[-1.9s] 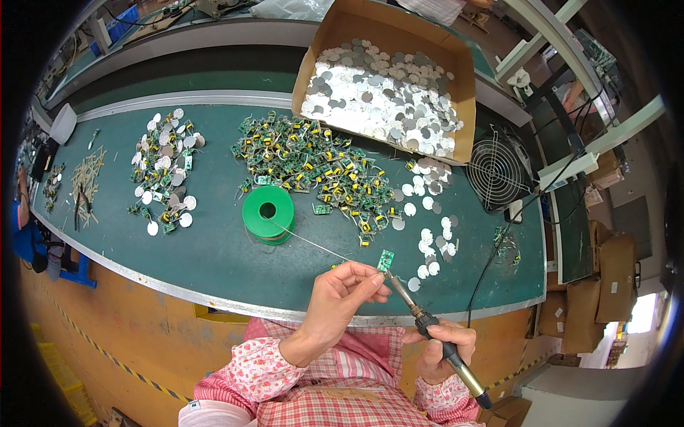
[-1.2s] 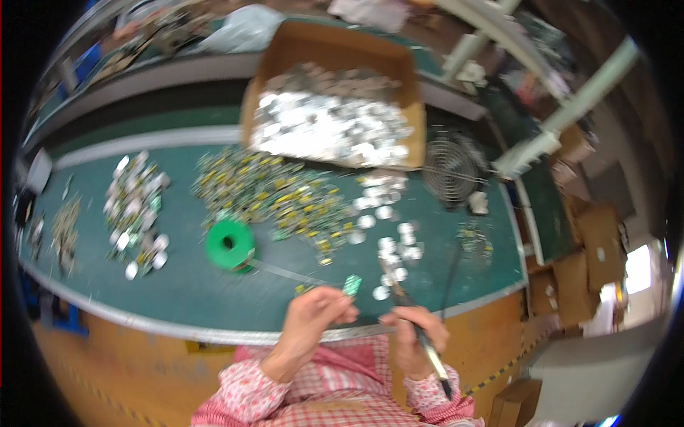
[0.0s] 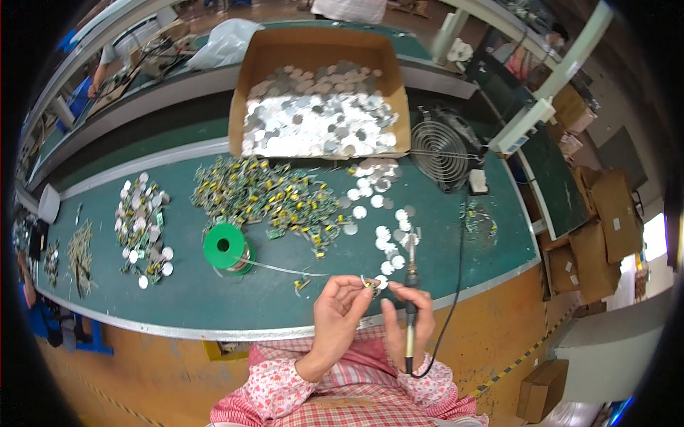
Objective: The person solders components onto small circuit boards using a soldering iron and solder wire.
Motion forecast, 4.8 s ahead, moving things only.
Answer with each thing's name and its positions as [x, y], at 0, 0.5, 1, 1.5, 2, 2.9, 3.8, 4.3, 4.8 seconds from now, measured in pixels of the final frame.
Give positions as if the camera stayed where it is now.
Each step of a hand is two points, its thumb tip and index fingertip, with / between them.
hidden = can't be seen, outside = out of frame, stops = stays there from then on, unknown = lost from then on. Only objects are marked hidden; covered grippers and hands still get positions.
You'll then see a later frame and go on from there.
soldering iron: [411, 299] [400, 305] [398, 302] [388, 244] [403, 280] [394, 293] [401, 325] [393, 331] [388, 331]
small green circuit board: [371, 286] [363, 314] [351, 312] [324, 306] [348, 297] hidden hidden hidden hidden
white round LED disc: [383, 232] [383, 232] [383, 232] [375, 258] [366, 287] [361, 301] [342, 278] stops
left hand: [368, 291]/[361, 281] [365, 317]/[358, 303] [356, 314]/[356, 305] [331, 301]/[328, 300] [350, 291]/[347, 285] [350, 301]/[353, 297] [331, 283]/[333, 277] stops
right hand: [383, 301]/[399, 288] [372, 308]/[386, 296] [374, 304]/[386, 293] [380, 239]/[381, 226] [373, 284]/[384, 269] [368, 298]/[374, 288] [392, 327]/[398, 313] [384, 335]/[388, 321] [379, 337]/[387, 321]

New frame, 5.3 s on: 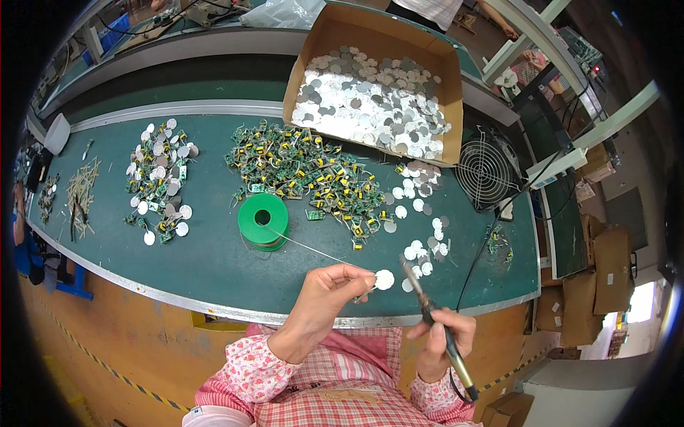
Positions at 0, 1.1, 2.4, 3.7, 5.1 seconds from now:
soldering iron: [437, 322] [421, 292] [443, 296] [441, 331] [403, 279]
small green circuit board: [360, 297] [364, 296] [356, 284] [346, 284] hidden
white round LED disc: [384, 280] [393, 291] [384, 277] [375, 272] hidden
left hand: [368, 280]/[372, 277] [381, 299]/[377, 297] [375, 288]/[375, 285] [367, 284]/[369, 281] [314, 264]/[303, 257]
right hand: [430, 322]/[436, 306] [397, 295]/[409, 279] [426, 298]/[435, 289] [442, 336]/[445, 322] [393, 281]/[396, 272]

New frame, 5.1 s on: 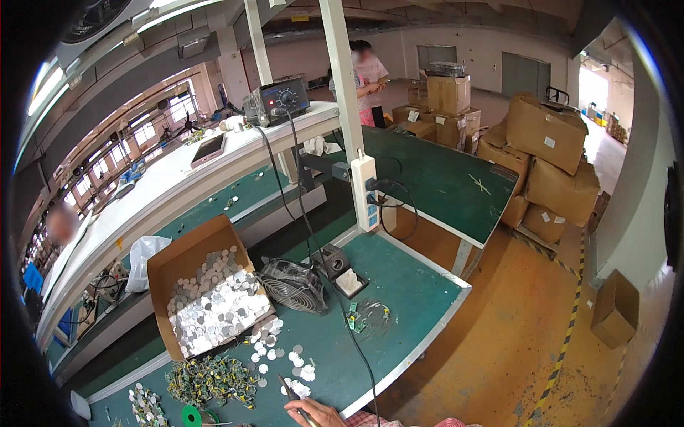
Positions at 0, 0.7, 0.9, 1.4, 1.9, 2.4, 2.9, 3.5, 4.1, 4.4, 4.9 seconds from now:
soldering iron: [299, 406] [303, 417] [310, 419] [324, 423] [328, 410] [321, 409] [321, 420] [340, 402] [318, 405] [318, 412] [303, 411]
small green circuit board: hidden hidden [292, 420] outside [292, 422] [296, 425] outside outside outside stops
white round LED disc: [298, 410] [298, 410] [298, 410] [298, 410] [298, 410] [298, 410] [298, 410] [298, 410] [292, 414] [290, 417] [285, 421]
left hand: [248, 426]/[242, 426] outside/[259, 426] [289, 418]/[289, 415] outside/[296, 419] [299, 425]/[294, 414] [297, 426]/[295, 418] outside/[299, 423] outside outside outside [285, 426]/[285, 423]
right hand: [292, 412]/[286, 406] [291, 418]/[290, 409] [295, 423]/[295, 413] [307, 424]/[309, 415] [311, 417]/[314, 403] [302, 417]/[305, 404] [306, 421]/[308, 413] [325, 399]/[324, 397] [314, 408]/[305, 403] [315, 412]/[304, 407] [289, 420]/[293, 407]

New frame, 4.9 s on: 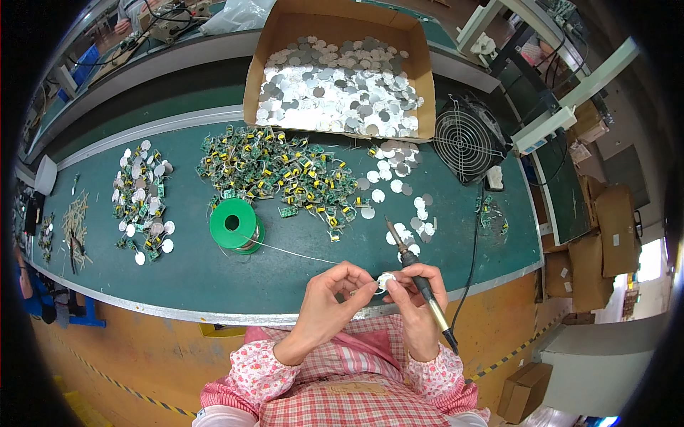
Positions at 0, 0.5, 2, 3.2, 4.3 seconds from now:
soldering iron: [420, 281] [419, 285] [410, 327] [410, 281] [400, 285]
small green circuit board: [366, 288] [363, 287] [330, 281] [348, 296] [340, 291]
white round LED disc: [386, 282] [386, 281] [360, 266] [376, 281] [367, 288]
left hand: [373, 287]/[370, 282] [371, 285]/[371, 277] [344, 271]/[349, 266] [364, 293]/[367, 293] [358, 296]/[357, 290]
right hand: [391, 282]/[405, 268] [391, 284]/[401, 272] [406, 329]/[408, 316] [382, 284]/[397, 267] [374, 288]/[380, 272]

